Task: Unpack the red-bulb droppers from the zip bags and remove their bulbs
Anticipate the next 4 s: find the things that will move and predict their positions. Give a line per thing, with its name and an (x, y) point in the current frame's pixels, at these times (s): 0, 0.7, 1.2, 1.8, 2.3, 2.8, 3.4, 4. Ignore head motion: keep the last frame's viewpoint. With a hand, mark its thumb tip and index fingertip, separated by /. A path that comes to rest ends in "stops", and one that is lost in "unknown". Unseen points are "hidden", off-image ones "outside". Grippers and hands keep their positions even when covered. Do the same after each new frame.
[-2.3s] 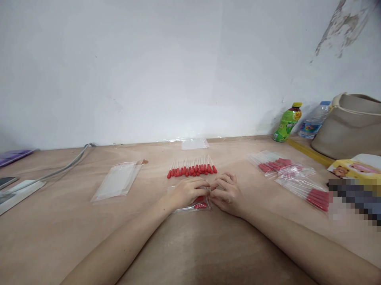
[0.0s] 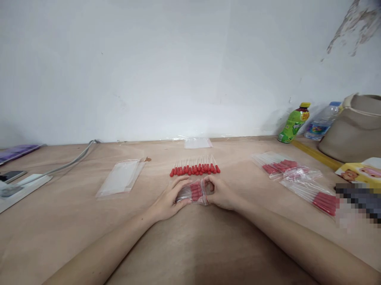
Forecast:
clear zip bag: (190, 192) (191, 193) (192, 194) (193, 194) (194, 195) (185, 201) (188, 194) (188, 194)
bunch of red-bulb droppers: (193, 188) (193, 188) (196, 189) (207, 182) (224, 151) (187, 182) (172, 164) (172, 165)
left hand: (190, 200)/(194, 182) (189, 200)/(192, 184) (189, 202)/(193, 185) (189, 201)/(193, 186) (191, 190)/(197, 184) (194, 174)/(194, 177) (183, 164)/(174, 165) (184, 165)/(173, 164)
right hand: (201, 201)/(201, 187) (200, 196)/(201, 191) (201, 190)/(201, 192) (212, 182)/(210, 181) (233, 153)/(229, 150) (201, 200)/(194, 189) (214, 198)/(209, 188) (214, 199)/(209, 189)

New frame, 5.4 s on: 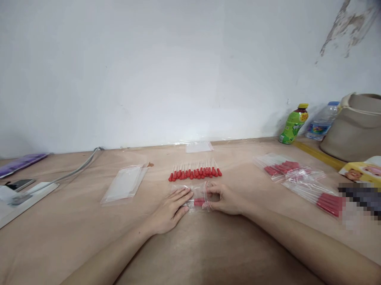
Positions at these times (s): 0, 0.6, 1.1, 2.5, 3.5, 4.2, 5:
clear zip bag: (192, 198) (193, 199) (193, 198) (187, 202) (185, 204) (192, 202) (142, 175)
bunch of red-bulb droppers: (196, 203) (201, 203) (214, 194) (174, 169) (172, 172) stops
left hand: (188, 208)/(195, 193) (189, 211)/(196, 194) (185, 211)/(192, 195) (179, 164)/(175, 162) (176, 166)/(172, 166) (191, 206)/(193, 193) (138, 169)/(134, 171)
right hand: (204, 204)/(205, 201) (209, 208)/(210, 203) (219, 198)/(216, 189) (208, 208)/(202, 202) (207, 209)/(202, 208) (214, 195)/(211, 193) (266, 168)/(265, 168)

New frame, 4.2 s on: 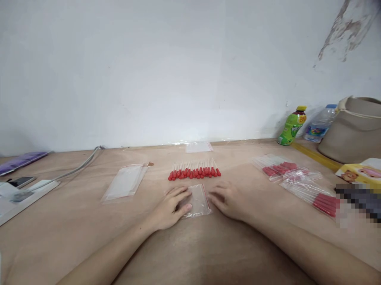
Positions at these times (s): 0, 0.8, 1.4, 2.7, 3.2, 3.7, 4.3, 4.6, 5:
clear zip bag: (192, 201) (143, 174) (130, 178) (126, 181) stops
clear zip bag: (279, 167) (280, 166) (198, 185) (192, 209) stops
left hand: (190, 205)/(192, 192) (139, 168)/(134, 170) (128, 170)/(123, 168) (204, 197)/(213, 194) (206, 194)/(207, 198) (203, 194)/(207, 197) (205, 198)/(209, 198) (206, 199)/(205, 200) (206, 199)/(202, 202)
right hand: (213, 194)/(210, 193) (264, 169)/(263, 169) (217, 194)/(207, 189) (208, 196)/(211, 201) (207, 195)/(211, 201) (215, 199)/(211, 194) (215, 196)/(211, 200) (213, 198)/(213, 203) (210, 201)/(214, 204)

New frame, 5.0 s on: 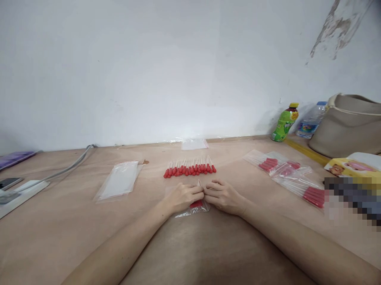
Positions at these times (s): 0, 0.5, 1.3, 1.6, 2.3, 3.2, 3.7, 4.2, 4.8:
clear zip bag: (189, 206) (187, 202) (191, 194) stops
bunch of red-bulb droppers: hidden hidden (194, 191) (194, 191) (194, 191) (194, 191) (197, 190) (205, 191) (221, 171)
left hand: (201, 196)/(197, 198) (193, 188)/(198, 188) (189, 202)/(189, 181) (190, 202)/(193, 185) (190, 203)/(194, 184) (190, 201)/(193, 185) (190, 201)/(194, 185) (190, 201)/(194, 187) (186, 200)/(190, 187)
right hand: (205, 197)/(209, 201) (210, 197)/(208, 197) (201, 193)/(198, 187) (198, 193)/(199, 188) unknown

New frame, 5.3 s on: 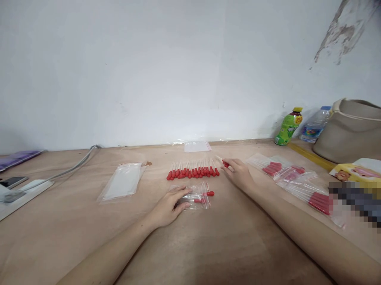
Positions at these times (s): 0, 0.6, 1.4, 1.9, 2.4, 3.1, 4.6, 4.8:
bunch of red-bulb droppers: (223, 162) (218, 169) (217, 166) (220, 169) stops
bunch of red-bulb droppers: (198, 199) (198, 199) (198, 199) (198, 199) (198, 203) (202, 206) (196, 181) (193, 194)
left hand: (189, 204)/(193, 190) (188, 203)/(193, 189) (189, 203)/(193, 190) (189, 204)/(194, 190) (192, 208)/(196, 190) (193, 216)/(196, 192) (194, 187)/(201, 188) (198, 192)/(199, 195)
right hand: (224, 166)/(222, 162) (218, 175)/(215, 167) (217, 170)/(215, 167) (215, 189)/(213, 188) (201, 206)/(201, 203) (207, 212)/(208, 208) (213, 196)/(202, 189) (205, 214)/(192, 208)

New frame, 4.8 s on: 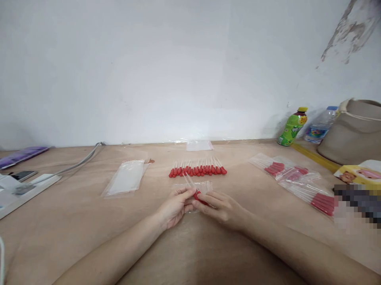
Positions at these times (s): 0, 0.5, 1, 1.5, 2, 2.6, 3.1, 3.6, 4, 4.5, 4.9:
clear zip bag: (198, 193) (192, 197) (194, 195) (193, 197) (193, 197) (194, 196) (195, 200) (195, 204) (192, 210) (132, 173) (125, 177)
clear zip bag with droppers: (268, 165) (268, 165) (268, 165) (268, 165) (268, 165) (268, 165) (268, 165) (265, 161) (265, 161) (215, 160) (193, 200)
bunch of red-bulb droppers: (194, 190) (163, 166) (167, 170) (166, 168) (167, 170) (166, 170) (170, 171) stops
left hand: (200, 189)/(200, 192) (170, 164)/(164, 161) (174, 169)/(168, 167) (173, 167)/(166, 166) (174, 167)/(167, 166) (171, 163)/(168, 165) (183, 189)/(188, 185) (191, 197)/(189, 186) (187, 197)/(181, 199) (129, 172)/(121, 169) (158, 169)/(158, 165)
right hand: (206, 210)/(194, 205) (207, 214)/(202, 204) (208, 213)/(204, 205) (208, 213)/(203, 206) (208, 212)/(204, 205) (208, 212)/(203, 205) (208, 219)/(199, 200) (263, 169)/(264, 167) (267, 169)/(266, 171) (231, 176)/(222, 167) (209, 200)/(203, 196)

